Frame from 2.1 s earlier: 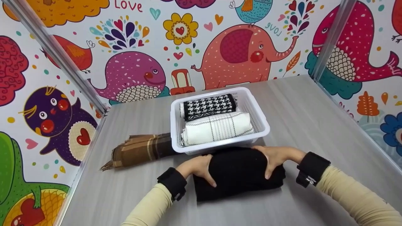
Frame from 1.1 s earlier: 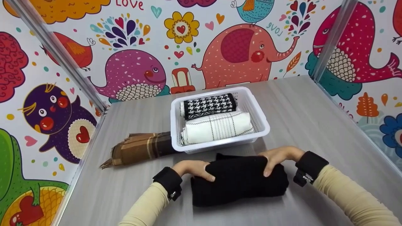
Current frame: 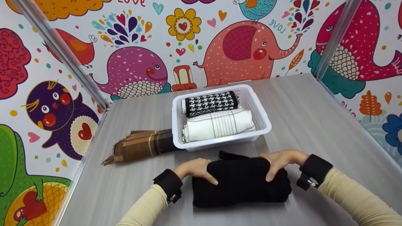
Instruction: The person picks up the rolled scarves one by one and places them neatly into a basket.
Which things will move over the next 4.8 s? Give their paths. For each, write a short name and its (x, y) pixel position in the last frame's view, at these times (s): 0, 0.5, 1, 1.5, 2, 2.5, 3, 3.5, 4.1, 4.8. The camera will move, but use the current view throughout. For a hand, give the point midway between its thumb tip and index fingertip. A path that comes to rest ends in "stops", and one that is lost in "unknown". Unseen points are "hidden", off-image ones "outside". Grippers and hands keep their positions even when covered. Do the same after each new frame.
black rolled scarf: (241, 181) (240, 176) (227, 135) (218, 103) (219, 95) (219, 104) stops
left hand: (216, 177) (213, 167) (198, 129) (188, 98) (189, 94) (191, 103) (192, 103) (194, 109) (191, 105) (150, 134)
right hand: (258, 176) (260, 164) unknown

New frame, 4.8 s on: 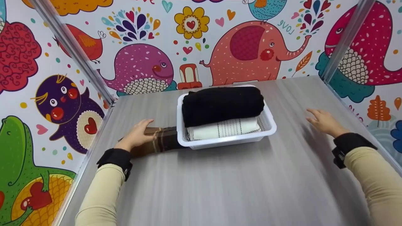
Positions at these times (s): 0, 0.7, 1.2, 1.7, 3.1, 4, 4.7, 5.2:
brown plaid rolled scarf: (150, 141) (150, 141) (153, 144) (156, 157) (223, 169) (231, 171) (234, 159) (232, 162)
left hand: (155, 131) (149, 144) (148, 152) (150, 163) (216, 174) (227, 168) (211, 160) (214, 163)
right hand: (304, 116) (317, 132) (318, 133) (318, 132) (283, 149) (254, 166) (252, 152) (249, 162)

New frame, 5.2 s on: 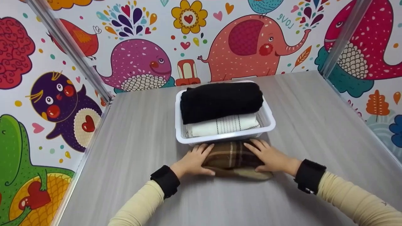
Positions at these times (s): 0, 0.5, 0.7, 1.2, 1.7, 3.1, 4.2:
brown plaid rolled scarf: (231, 159) (231, 163) (233, 166) (234, 179) (236, 190) (227, 117) (225, 120)
left hand: (213, 160) (214, 160) (215, 160) (212, 166) (215, 190) (201, 121) (218, 126)
right hand: (249, 158) (249, 152) (252, 152) (253, 168) (256, 188) (249, 116) (246, 121)

